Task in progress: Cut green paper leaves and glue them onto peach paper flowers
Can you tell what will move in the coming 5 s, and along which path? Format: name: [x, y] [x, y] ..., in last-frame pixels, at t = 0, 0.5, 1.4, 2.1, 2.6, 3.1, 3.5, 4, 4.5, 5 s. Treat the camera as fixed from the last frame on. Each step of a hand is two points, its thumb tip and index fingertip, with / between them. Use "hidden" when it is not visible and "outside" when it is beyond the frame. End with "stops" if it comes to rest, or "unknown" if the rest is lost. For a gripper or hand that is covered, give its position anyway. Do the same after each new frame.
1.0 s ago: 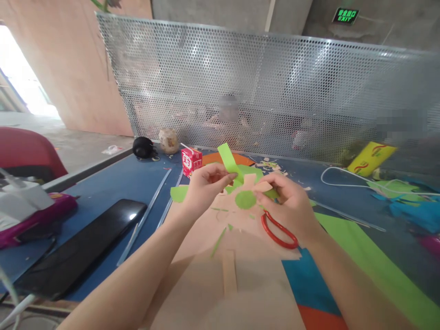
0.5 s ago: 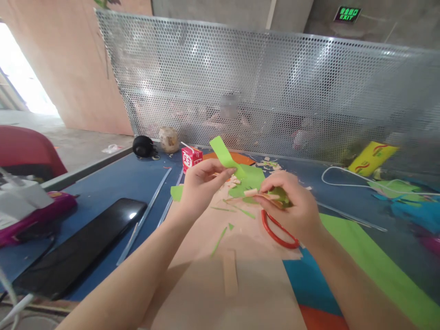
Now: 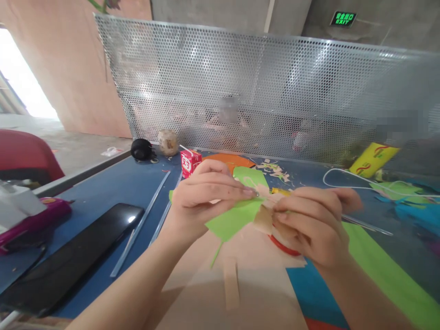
peach paper flower with green center and leaves: [260, 207] [262, 208] [265, 203] [256, 193] [250, 200] [251, 200] [252, 202] [252, 202] [250, 204] [249, 204]
left hand: [245, 204]/[259, 200] [244, 201]/[257, 199] [246, 202]/[259, 199] [247, 195]/[247, 180] [245, 190]/[243, 182] [246, 190]/[248, 187] [245, 191]/[247, 185] [246, 191]/[248, 185] [248, 190]/[247, 185] [250, 191]/[244, 188]
right hand: [279, 215]/[276, 223] [282, 208]/[283, 219] [275, 201]/[283, 210] [266, 195]/[275, 191] [256, 193]/[266, 191] [257, 192]/[264, 191] [258, 192]/[266, 191] [257, 195]/[261, 187] [255, 197]/[258, 192] [254, 198]/[259, 195]

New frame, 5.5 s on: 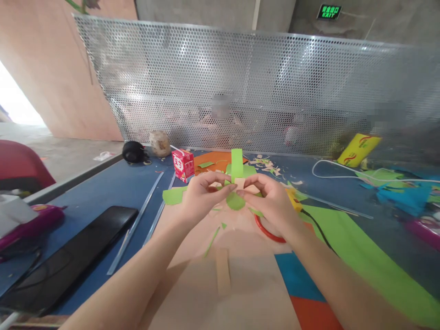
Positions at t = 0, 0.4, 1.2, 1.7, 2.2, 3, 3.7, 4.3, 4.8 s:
peach paper flower with green center and leaves: [236, 197] [236, 198] [235, 196] [235, 196] [236, 195] [238, 193] [240, 186] stops
left hand: [235, 185]/[232, 183] [235, 186]/[233, 182] [236, 188]/[234, 185] [236, 188]/[235, 184] [234, 188]/[232, 178] [234, 189]/[233, 173] stops

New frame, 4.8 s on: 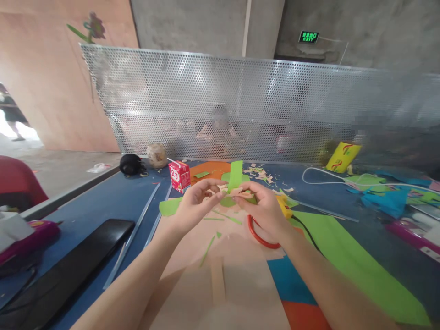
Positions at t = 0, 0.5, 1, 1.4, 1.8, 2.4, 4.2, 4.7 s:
peach paper flower with green center and leaves: [231, 196] [245, 186] [247, 186] [248, 186] [249, 187] [246, 189] [227, 193] [230, 191]
left hand: [222, 193]/[224, 185] [212, 184]/[211, 171] [220, 193]/[218, 186] [240, 214]/[243, 211] [273, 291]/[262, 282] [272, 326]/[278, 306] [220, 196]/[220, 196] [222, 194]/[221, 193]
right hand: [237, 197]/[236, 193] [252, 183]/[254, 182] [252, 183]/[254, 181] [254, 181]/[255, 181] [254, 182]/[255, 181] [251, 184]/[253, 183] unknown

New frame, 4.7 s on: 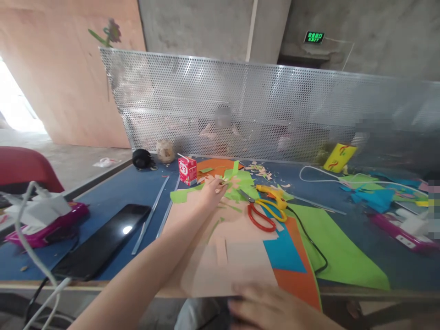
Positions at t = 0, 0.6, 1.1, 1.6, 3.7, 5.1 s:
peach paper flower with green center and leaves: [232, 183] [226, 177] [233, 182] [235, 183] [192, 163] hidden
yellow hot glue gun: [274, 194] [274, 194] [274, 194] [273, 191] [249, 177] [248, 184]
left hand: [225, 185]/[224, 184] [222, 178]/[219, 180] [229, 184]/[226, 187] [231, 185]/[228, 185] [189, 166]/[193, 165] unknown
right hand: [251, 326]/[226, 322] [231, 297]/[224, 247] [266, 215]/[262, 208] [267, 196]/[276, 199] [247, 188]/[245, 186] [248, 194]/[247, 191]

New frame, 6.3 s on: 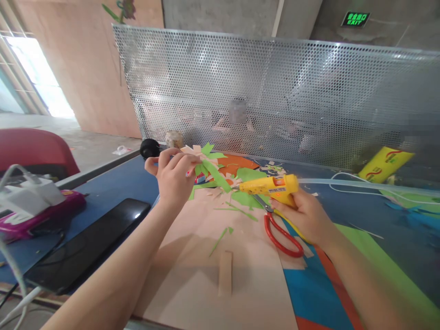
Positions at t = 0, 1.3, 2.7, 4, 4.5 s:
peach paper flower with green center and leaves: [203, 162] [235, 183] [245, 191] [251, 196] [252, 198]
yellow hot glue gun: [274, 186] [298, 194] [309, 197] stops
left hand: [196, 162]/[200, 162] [225, 180]/[221, 178] [231, 188]/[236, 191] [234, 198]/[237, 201] [240, 200]/[239, 188]
right hand: [272, 200]/[270, 194] [300, 192]/[303, 198] [268, 204]/[263, 194] [269, 205]/[263, 199] [267, 202]/[264, 197]

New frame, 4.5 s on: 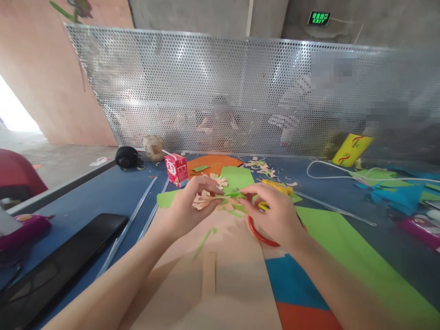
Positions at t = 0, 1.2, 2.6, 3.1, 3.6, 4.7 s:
peach paper flower with green center and leaves: [229, 198] [230, 213] [228, 211] [227, 213] [229, 219] [229, 219]
left hand: [218, 201]/[215, 190] [227, 206]/[224, 190] [225, 205]/[223, 192] [225, 206]/[225, 188] [227, 211]/[229, 196] [233, 208]/[229, 197]
right hand: [243, 200]/[240, 195] [245, 190]/[243, 190] [240, 196]/[241, 191] [239, 200]/[239, 194] [236, 205]/[237, 197] [237, 205]/[239, 199]

